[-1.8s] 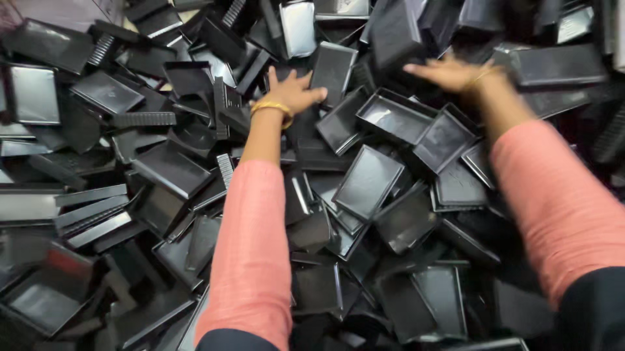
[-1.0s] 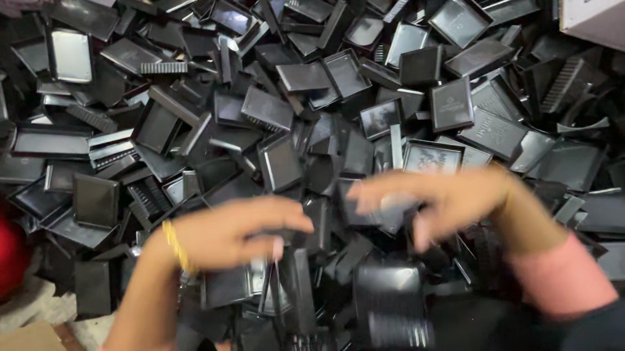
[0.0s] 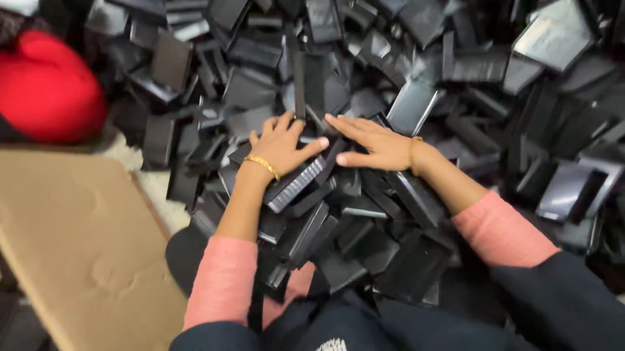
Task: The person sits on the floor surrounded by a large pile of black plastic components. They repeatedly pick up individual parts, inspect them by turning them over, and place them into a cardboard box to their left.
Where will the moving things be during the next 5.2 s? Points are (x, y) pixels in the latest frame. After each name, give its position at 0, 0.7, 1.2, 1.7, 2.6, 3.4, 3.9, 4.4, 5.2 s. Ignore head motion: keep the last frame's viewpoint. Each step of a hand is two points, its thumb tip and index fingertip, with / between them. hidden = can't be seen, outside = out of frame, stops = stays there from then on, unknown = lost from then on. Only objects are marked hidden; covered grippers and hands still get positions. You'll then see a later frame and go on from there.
black plastic case base: hidden (291, 170) (283, 228) (316, 231) (298, 237) hidden hidden hidden hidden
black plastic case lid: hidden hidden (376, 147) (341, 217) (301, 230) hidden hidden hidden hidden
black plastic case base: hidden hidden hidden hidden (287, 184) (308, 216) (308, 243) (323, 243) hidden
black plastic case lid: hidden hidden hidden hidden hidden (396, 212) (325, 235) (334, 235) hidden
left hand: (322, 143)/(301, 114) (315, 215)/(309, 194) (266, 232)/(245, 192) (285, 212)/(305, 189) (235, 215)/(240, 222) (308, 223)/(297, 195) (278, 238)/(302, 180) (312, 280)/(300, 197) (271, 190)/(307, 176)
right hand: (343, 158)/(333, 113) (370, 212)/(370, 187) (353, 193)/(374, 175) (342, 261)/(354, 214) (320, 263)/(319, 224) (408, 214)/(407, 175) (324, 273)/(332, 204) (341, 230)/(327, 207) (346, 186)/(346, 163)

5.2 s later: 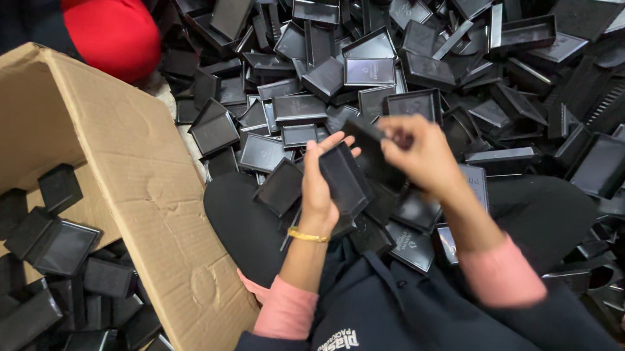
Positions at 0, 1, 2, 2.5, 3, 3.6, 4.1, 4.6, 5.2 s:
black plastic case base: (345, 180) (358, 180) (191, 210) hidden hidden hidden hidden hidden hidden
black plastic case lid: (374, 151) (389, 164) (189, 206) hidden hidden hidden hidden hidden hidden
black plastic case base: (280, 187) (280, 187) (280, 187) (298, 179) (296, 166) (353, 183) (387, 192) (139, 237) hidden
black plastic case lid: hidden hidden hidden (371, 199) (373, 193) (369, 180) (395, 185) (140, 232) hidden
black plastic case base: hidden hidden hidden hidden hidden hidden hidden (378, 166) (361, 150)
black plastic case lid: (413, 107) (413, 107) (413, 107) (413, 107) (413, 107) (413, 107) (413, 107) (413, 107) (450, 132)
left hand: (310, 144)/(344, 135) (330, 150)/(358, 134) (195, 150)/(215, 150) (296, 169)/(286, 150) (242, 150)/(276, 121) (324, 152)/(351, 134) (375, 170)/(365, 150) (184, 190)/(209, 188) (345, 147)/(334, 130)
right hand: (381, 149)/(383, 128) (378, 192)/(401, 147) (416, 174)/(417, 133) (380, 197)/(380, 176) (324, 238)/(332, 182) (367, 211)/(376, 163) (420, 180)/(390, 176) (433, 154)/(425, 120) (449, 148)/(495, 108)

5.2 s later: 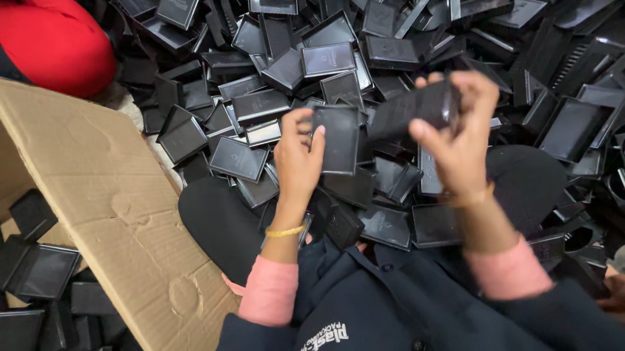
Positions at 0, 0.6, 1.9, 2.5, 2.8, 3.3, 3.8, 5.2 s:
black plastic case base: (335, 139) (331, 166) hidden hidden hidden hidden hidden hidden
black plastic case lid: (412, 112) (348, 161) hidden hidden hidden hidden hidden hidden
black plastic case base: hidden hidden (345, 144) (336, 157) (341, 175) (342, 173) (343, 170) hidden
black plastic case lid: hidden (386, 121) (386, 121) (383, 107) (358, 165) (353, 171) (343, 178) hidden
left hand: (319, 139)/(306, 123) (305, 140)/(331, 116) (185, 182)/(205, 172) (330, 133)/(324, 118) (317, 140)/(342, 133) (310, 142)/(345, 127) (305, 136)/(299, 158) (301, 144)/(329, 129)
right hand: (416, 129)/(457, 83) (355, 197)/(361, 148) (384, 106)/(383, 95) (417, 150)/(402, 125) (353, 187)/(372, 159) (355, 202)/(361, 155) (361, 195)/(371, 169) (364, 209)/(363, 168)

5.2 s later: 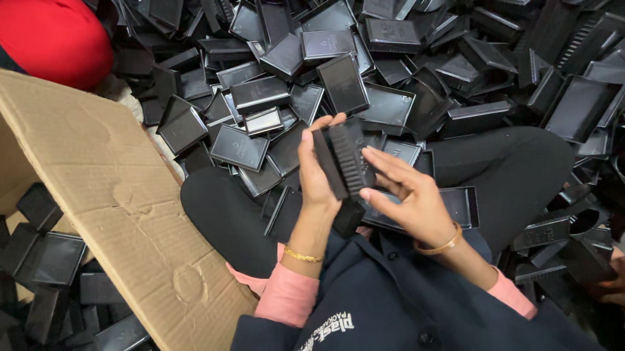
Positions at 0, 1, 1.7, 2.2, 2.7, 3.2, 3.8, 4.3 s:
black plastic case base: (330, 164) (339, 167) (171, 204) hidden hidden hidden hidden hidden
black plastic case lid: (352, 158) (345, 163) (168, 199) hidden hidden hidden hidden hidden
black plastic case base: hidden hidden hidden (332, 182) (343, 153) (344, 159) (352, 170) (187, 225)
black plastic case lid: hidden hidden (340, 209) (342, 208) (363, 155) (354, 157) (357, 165) (184, 220)
left hand: (302, 131)/(330, 116) (305, 134)/(335, 120) (232, 131)/(243, 138) (356, 162)/(354, 156) (339, 147)/(337, 120) (317, 135)/(340, 111) (334, 136)/(341, 133) (185, 163)/(231, 172)
right hand: (367, 195)/(365, 153) (363, 191)/(355, 158) (378, 171)/(374, 129) (345, 237)/(339, 185) (376, 196)/(382, 140) (354, 199)/(369, 144) (372, 188)/(360, 161) (378, 168)/(368, 136)

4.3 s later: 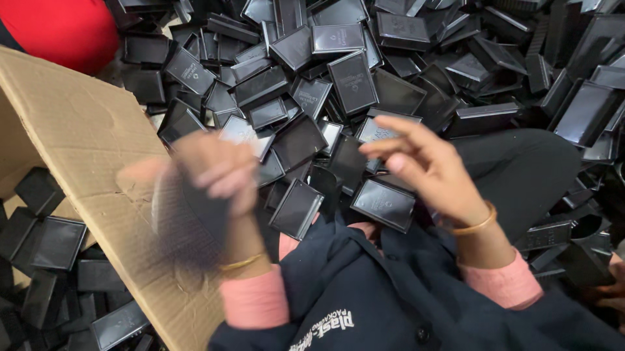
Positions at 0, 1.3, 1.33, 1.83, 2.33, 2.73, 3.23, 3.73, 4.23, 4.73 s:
black plastic case base: hidden (337, 154) (337, 155) (352, 169) (181, 186) hidden hidden hidden hidden hidden
black plastic case lid: hidden (348, 150) (348, 151) (355, 161) (177, 182) hidden hidden hidden hidden hidden
black plastic case base: (298, 142) (298, 142) (298, 142) (298, 142) (298, 142) (299, 136) (225, 162) (321, 158) (336, 170) (160, 206)
black plastic case lid: hidden hidden hidden hidden hidden hidden (295, 157) (336, 151) (341, 162) (156, 202)
left hand: (190, 152)/(235, 164) (296, 127)/(323, 111) (297, 128)/(323, 108) (329, 135)/(329, 136) (207, 130)/(232, 132) (320, 151)/(317, 151) (184, 149)/(210, 115) (294, 130)/(316, 107) (318, 136)/(316, 135) (164, 152)/(184, 165)
right hand: (384, 165)/(375, 132) (354, 189)/(362, 136) (353, 190)/(360, 139) (376, 177)/(356, 157) (362, 155)/(355, 124) (325, 186)/(322, 174) (306, 182)/(300, 148) (334, 179)/(345, 129) (359, 168)/(337, 158) (367, 156)/(359, 126)

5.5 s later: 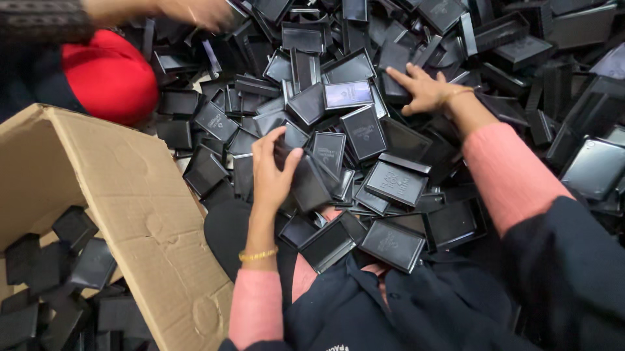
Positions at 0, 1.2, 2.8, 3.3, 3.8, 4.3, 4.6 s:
black plastic case base: (306, 180) (313, 201) (189, 232) hidden hidden hidden hidden
black plastic case lid: hidden (392, 40) (187, 228) hidden hidden hidden hidden
black plastic case base: (328, 154) (328, 154) (328, 154) (324, 143) (336, 186) (351, 198) (341, 195)
black plastic case lid: hidden hidden hidden (454, 146) (360, 172) (358, 187) (346, 186)
left hand: (299, 152)/(284, 131) (275, 181)/(304, 165) (175, 190)/(201, 188) (345, 152)/(328, 121) (317, 156)/(341, 142) (332, 164)/(337, 166) (318, 160)/(312, 180)
right hand: (404, 112)/(390, 64) (376, 45)/(408, 38) (399, 184)/(399, 150) (477, 165)/(474, 142) (364, 204)/(370, 162) (377, 199)/(355, 188) (359, 210)/(361, 203)

